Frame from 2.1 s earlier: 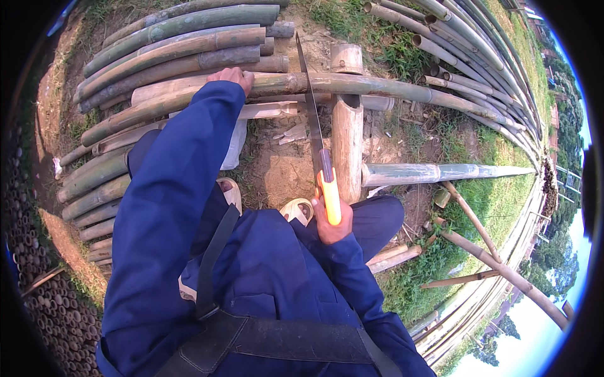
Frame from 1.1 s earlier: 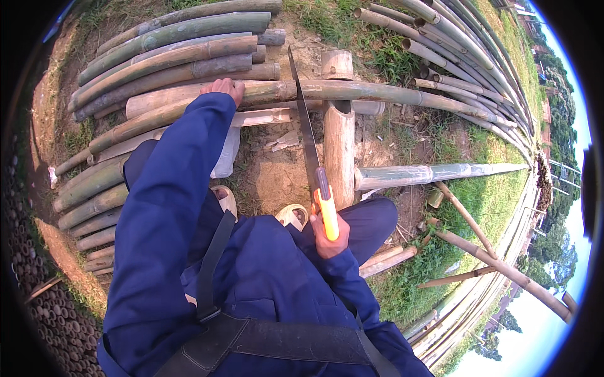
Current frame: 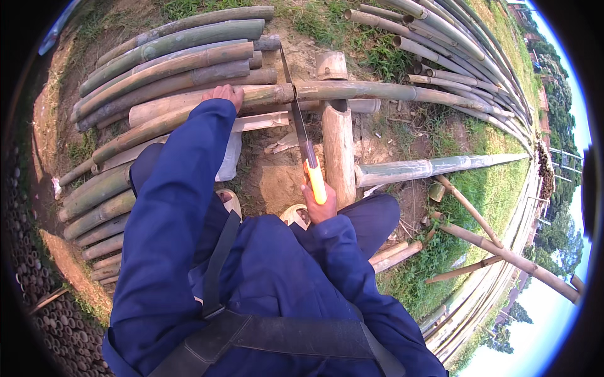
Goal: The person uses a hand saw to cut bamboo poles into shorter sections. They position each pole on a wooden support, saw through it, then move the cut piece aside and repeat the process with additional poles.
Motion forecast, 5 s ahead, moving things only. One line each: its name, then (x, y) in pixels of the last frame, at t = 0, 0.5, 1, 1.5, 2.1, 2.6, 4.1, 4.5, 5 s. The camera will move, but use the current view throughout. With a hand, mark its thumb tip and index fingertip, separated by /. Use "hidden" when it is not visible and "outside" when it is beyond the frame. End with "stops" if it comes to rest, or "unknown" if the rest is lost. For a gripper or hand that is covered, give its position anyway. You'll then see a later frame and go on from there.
hand saw with orange handle: (303, 139) (323, 148) (366, 133) (354, 128) (382, 125) (408, 95) (431, 111) (480, 166) (486, 202)
short green-brown bamboo section: (172, 120) (165, 111) (101, 187) (128, 242) (132, 254) stops
left hand: (239, 89)/(228, 95) (219, 80)/(220, 81) (120, 163)/(120, 167) (149, 237)/(146, 232) (205, 282)/(205, 276) (222, 266)/(220, 251) (250, 291)/(246, 284) (237, 264)/(232, 258) (214, 224)/(209, 219)
right hand: (304, 190)/(307, 187) (326, 214)/(329, 202) (361, 198)/(361, 205) (358, 190)/(357, 198) (385, 191)/(381, 201) (413, 155)/(411, 155) (442, 165)/(439, 172) (471, 218)/(464, 228) (474, 238)/(469, 240)

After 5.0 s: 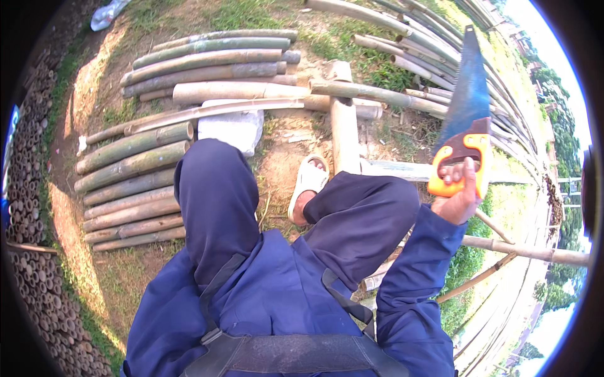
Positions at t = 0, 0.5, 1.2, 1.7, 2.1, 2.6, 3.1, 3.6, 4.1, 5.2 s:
hand saw with orange handle: (467, 121) (433, 133) (463, 162) (436, 161) (436, 185) (444, 177) (439, 166) (442, 163) (426, 139) (439, 136)
long bamboo pole: (420, 105) (420, 105) (420, 105) (420, 105) (424, 100) (434, 103) (383, 87) (357, 84) (333, 85) (333, 85)
left hand: (226, 208)/(222, 205) (216, 168)/(213, 168) (194, 149)/(194, 151) (255, 70)/(248, 66) (308, 98)/(307, 78) (314, 105)/(313, 88) (227, 107)/(230, 87) (151, 118)/(152, 99) (224, 129)/(224, 123) (230, 114)/(230, 105)
right hand: (471, 161)/(467, 165) (418, 147)/(419, 152) (450, 183)/(449, 188) (428, 193)/(427, 196) (422, 230)/(422, 230) (429, 224)/(427, 228) (431, 215)/(427, 217) (431, 215)/(430, 216) (427, 199)/(423, 207) (435, 200)/(432, 209)

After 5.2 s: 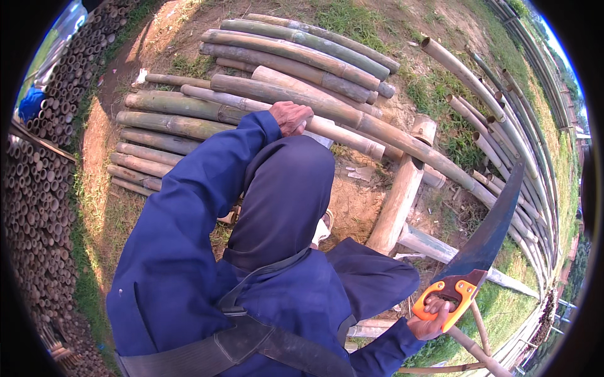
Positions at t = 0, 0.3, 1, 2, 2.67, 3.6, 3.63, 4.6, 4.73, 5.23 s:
hand saw with orange handle: (483, 250) (480, 255) (479, 277) (478, 282) (475, 274) (424, 207) (420, 201) (400, 185) (403, 175) (408, 165)
pale split bamboo measuring stick: (278, 112) (280, 115) (339, 94) (352, 106) (369, 111) (341, 104) (341, 103) (342, 99) stops
left hand: (306, 125)/(310, 115) (305, 130)/(321, 118) (390, 131)/(399, 121) (385, 135)/(390, 118) (378, 138)/(384, 116) (339, 129)/(349, 110) (339, 129)/(351, 109) (345, 128)/(351, 110) stops
right hand: (448, 304)/(441, 310) (448, 305)/(441, 310) (445, 318)/(438, 321) (442, 321)/(436, 324) (438, 320)/(433, 323) (405, 267)/(406, 271) (400, 259)/(402, 262) (381, 228)/(386, 223) (386, 217)/(390, 214) (391, 202)/(396, 196)

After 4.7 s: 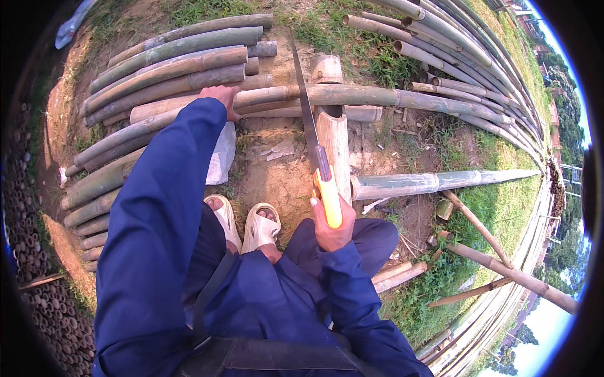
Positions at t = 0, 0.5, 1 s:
hand saw with orange handle: (312, 139) (312, 125) (313, 140)
left hand: (235, 119)/(233, 94) (237, 117)/(238, 91) (252, 111)/(237, 86)
right hand: (313, 198)/(317, 190) (311, 177)/(315, 167) (314, 207)/(317, 194)

